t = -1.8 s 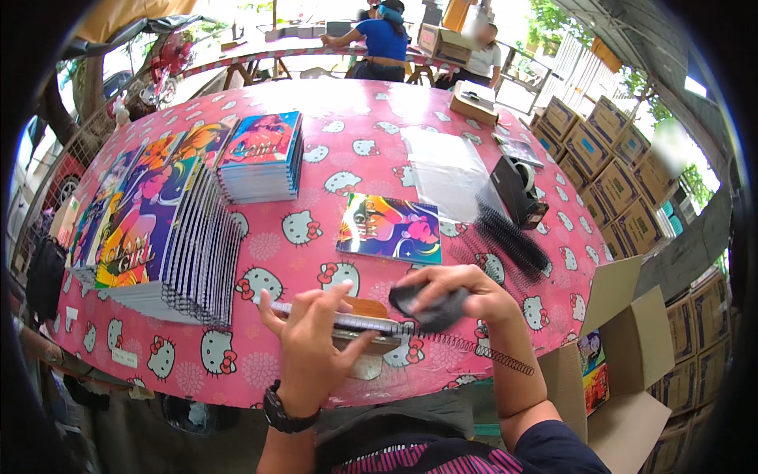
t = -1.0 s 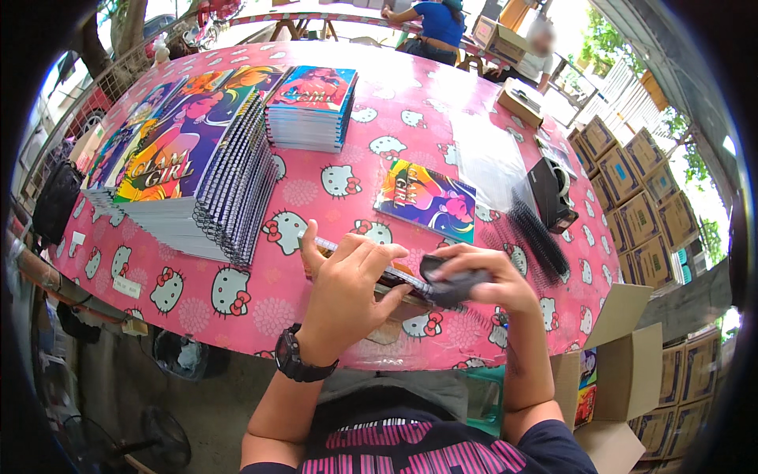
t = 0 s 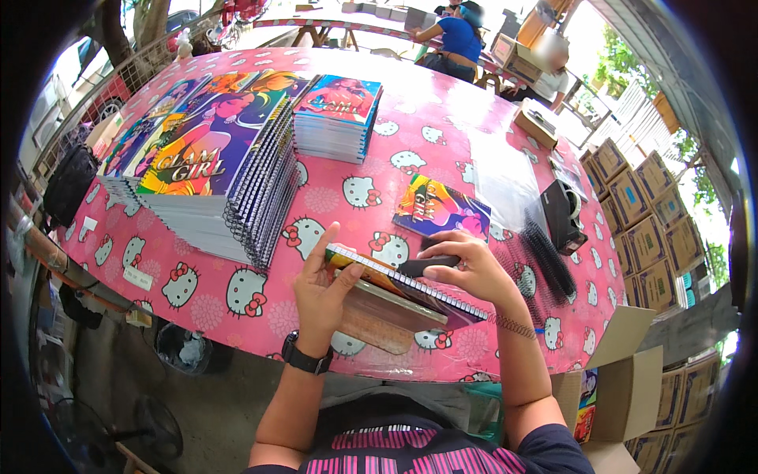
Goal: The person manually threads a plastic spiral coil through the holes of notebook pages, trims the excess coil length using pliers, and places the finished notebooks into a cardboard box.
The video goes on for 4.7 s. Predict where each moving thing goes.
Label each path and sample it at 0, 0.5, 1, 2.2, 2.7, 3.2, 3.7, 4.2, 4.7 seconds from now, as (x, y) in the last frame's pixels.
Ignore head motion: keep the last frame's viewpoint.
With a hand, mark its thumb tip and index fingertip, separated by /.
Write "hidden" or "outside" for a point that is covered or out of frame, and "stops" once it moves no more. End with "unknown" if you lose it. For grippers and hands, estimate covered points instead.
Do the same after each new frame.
Glam Girl notebook: (397, 287) (402, 288) (401, 287) (407, 192) (218, 140) (221, 140) (218, 133) stops
Glam Girl notebook: (444, 210) (444, 210) (444, 210) (444, 210) (444, 210) (444, 210) (443, 216) (444, 189) (416, 271)
black curved rubber pad: (429, 263) (422, 248) (408, 249) hidden (423, 269) stops
black spiral coil: (438, 295) (429, 290) (416, 287) (501, 238) (269, 140) (265, 145) (258, 141) stops
left hand: (361, 267)/(337, 228) (354, 260)/(345, 230) (353, 260)/(345, 230) (350, 263)/(315, 225) (162, 159)/(155, 152) (128, 175)/(152, 156) (179, 299)/(177, 289) (373, 236)/(333, 185) (353, 256)/(332, 230)
right hand: (437, 273)/(429, 258) (434, 264)/(413, 254) (409, 260)/(386, 244) (537, 104)/(544, 71) (290, 80)/(288, 74) (295, 85)/(285, 81) (457, 201)/(457, 189) (481, 200)/(475, 168) (461, 320)/(474, 298)

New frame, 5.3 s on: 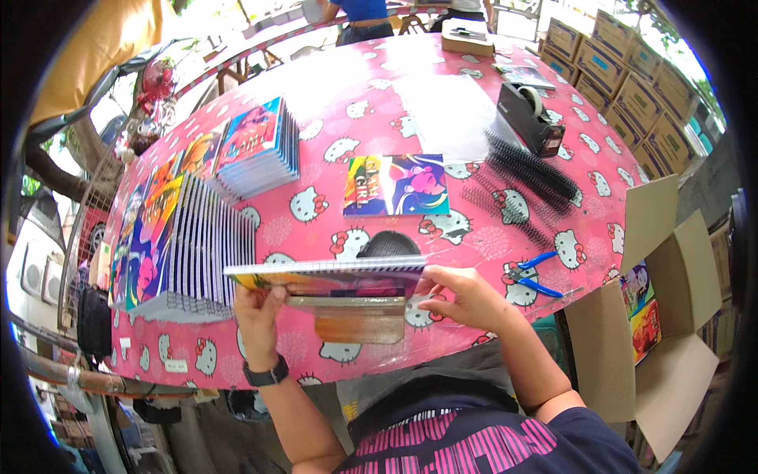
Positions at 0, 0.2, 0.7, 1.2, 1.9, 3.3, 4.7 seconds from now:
Glam Girl notebook: (329, 277) (336, 285) (342, 289) (333, 284) (332, 283) (317, 288) (344, 287)
black curved rubber pad: (390, 246) (390, 246) (390, 246) (390, 246) (390, 246) (424, 253) (389, 259)
black spiral coil: hidden hidden (511, 192) (457, 269) (454, 272) (470, 301) (443, 290)
left hand: (282, 290)/(268, 271) (268, 286)/(260, 263) (257, 278)/(218, 261) (422, 284)/(402, 272) (414, 295)/(404, 280) (419, 292)/(410, 279) (369, 294)/(321, 244)
right hand: (430, 293)/(425, 272) (492, 221)/(493, 202) (530, 175)/(517, 151) (455, 277)/(445, 262) (450, 284)/(441, 271) (434, 281)/(416, 251) (406, 265)/(398, 256)

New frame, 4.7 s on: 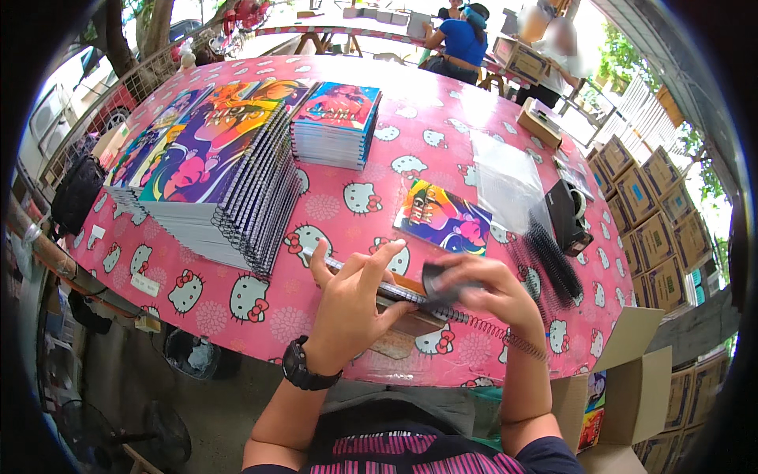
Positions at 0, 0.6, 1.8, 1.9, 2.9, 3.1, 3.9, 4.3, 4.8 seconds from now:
Glam Girl notebook: (385, 289) (378, 289) (381, 280) (382, 280) (417, 309) (425, 310) (202, 146) stops
black curved rubber pad: (448, 282) (432, 257) (374, 237) (371, 236) (404, 257) stops
black spiral coil: (483, 326) (444, 311) (403, 285) (402, 286) (426, 288) (435, 284) (245, 148) (251, 144) (253, 149)
left hand: (412, 305)/(400, 242) (344, 278)/(308, 234) (335, 258)/(324, 228) (335, 258)/(324, 229) (412, 286)/(388, 259) (420, 277)/(401, 238) (143, 181)/(140, 173) (149, 181)/(156, 161) (143, 184)/(152, 166)
right hand: (469, 293)/(449, 283) (445, 275)/(423, 263) (381, 245)/(381, 238) (386, 245)/(380, 238) (418, 288)/(419, 258) (423, 285)/(425, 241) (438, 244)/(437, 226) (284, 95)/(286, 89) (280, 95)/(278, 87)

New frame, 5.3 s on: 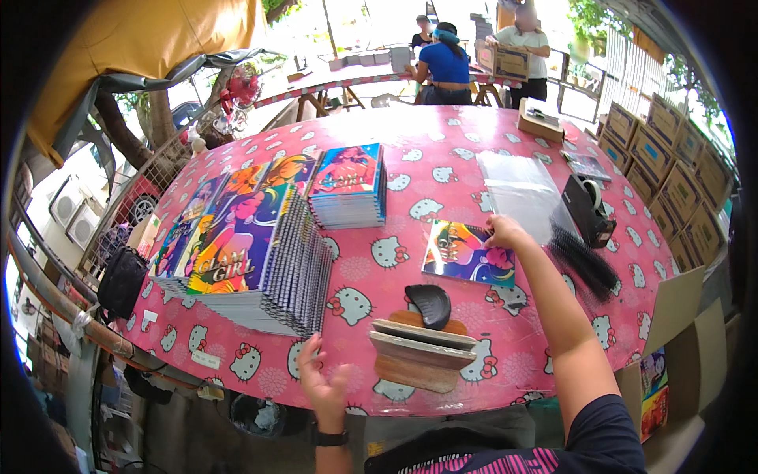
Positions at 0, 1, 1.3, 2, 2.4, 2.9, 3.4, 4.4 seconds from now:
Glam Girl notebook: (469, 252) (424, 334) (421, 334) (415, 318) (427, 338) (429, 338) (448, 340) (411, 333)
black spiral coil: hidden hidden hidden hidden hidden (554, 281) (542, 274) (517, 336)
left hand: (338, 366)/(307, 340) (357, 333)/(342, 319) (362, 334)/(347, 316) (369, 333)/(357, 307) (366, 321)/(367, 310) (354, 319)/(367, 305) (471, 357)/(437, 310) (484, 345)/(484, 330)
right hand: (483, 246)/(484, 222) (481, 344)/(489, 315) (470, 358)/(472, 341) (476, 353)/(479, 328) (477, 325)/(475, 311) (547, 282)/(555, 267) (548, 276)/(553, 263) (508, 345)/(502, 330)

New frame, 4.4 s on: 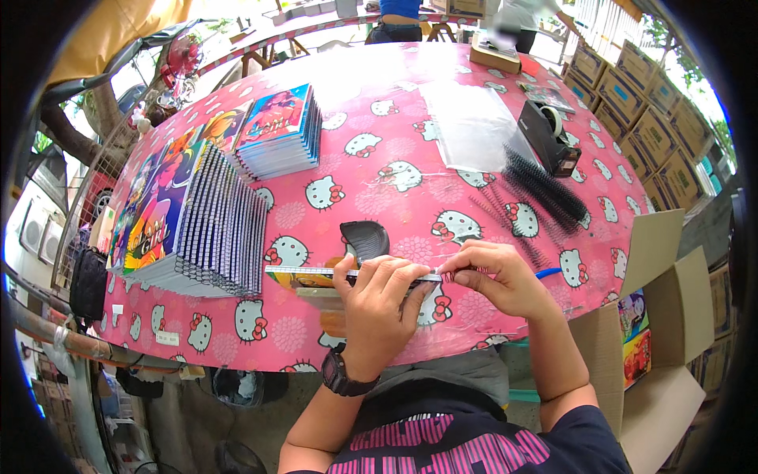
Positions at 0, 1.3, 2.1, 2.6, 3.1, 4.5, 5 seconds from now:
Glam Girl notebook: (338, 278) (329, 280) (355, 284) (356, 288) (349, 280) (364, 279) (335, 288)
black curved rubber pad: (366, 238) (443, 247) (432, 242) (405, 251) (386, 243) (341, 245) (311, 245)
black spiral coil: (464, 274) (473, 296) (453, 288) (457, 283) (422, 285) (375, 272) (349, 269)
left hand: (426, 286)/(422, 268) (444, 292)/(432, 272) (390, 287)/(357, 236) (383, 291)/(350, 244) (321, 282)/(275, 254) (310, 273)/(297, 249) (335, 276)/(320, 260)
right hand: (454, 284)/(445, 267) (474, 242)/(439, 243) (447, 248)/(429, 244) (412, 257)/(398, 252) (387, 254)/(376, 244) (344, 248)/(338, 242) (340, 283)/(317, 253)

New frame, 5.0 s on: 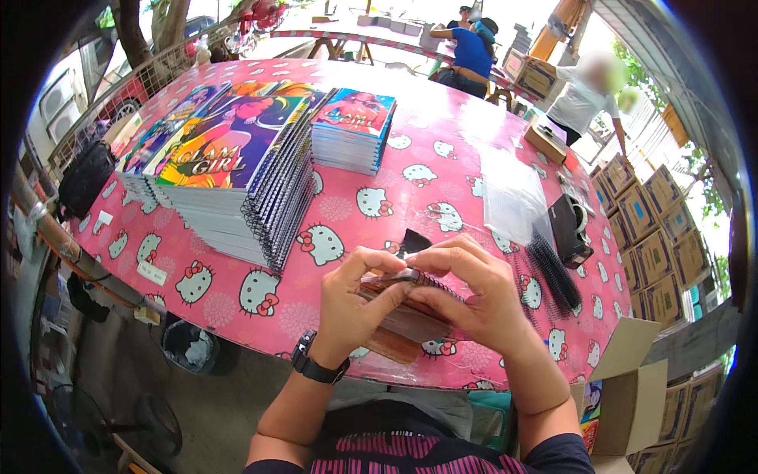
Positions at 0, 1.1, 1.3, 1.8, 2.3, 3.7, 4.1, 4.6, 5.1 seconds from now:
Glam Girl notebook: (409, 294) (415, 303) (400, 295) (225, 105) (235, 135) (236, 138) (237, 138) (235, 138) (215, 129)
black spiral coil: (429, 282) (443, 267) (436, 257) (358, 102) (302, 155) stops
left hand: (404, 283)/(396, 263) (413, 278)/(388, 256) (406, 263)/(376, 230) (202, 183)/(158, 148) (178, 153)/(170, 140) (153, 158)/(183, 149) (154, 159)/(181, 150) (143, 165)/(178, 159) (120, 179)/(124, 172)
right hand: (422, 290)/(418, 257) (421, 281)/(413, 237) (425, 258)/(418, 209) outside (312, 87)/(317, 84) (313, 91)/(309, 92) (313, 97)/(309, 91) (314, 90)/(308, 92) (337, 90)/(344, 82)

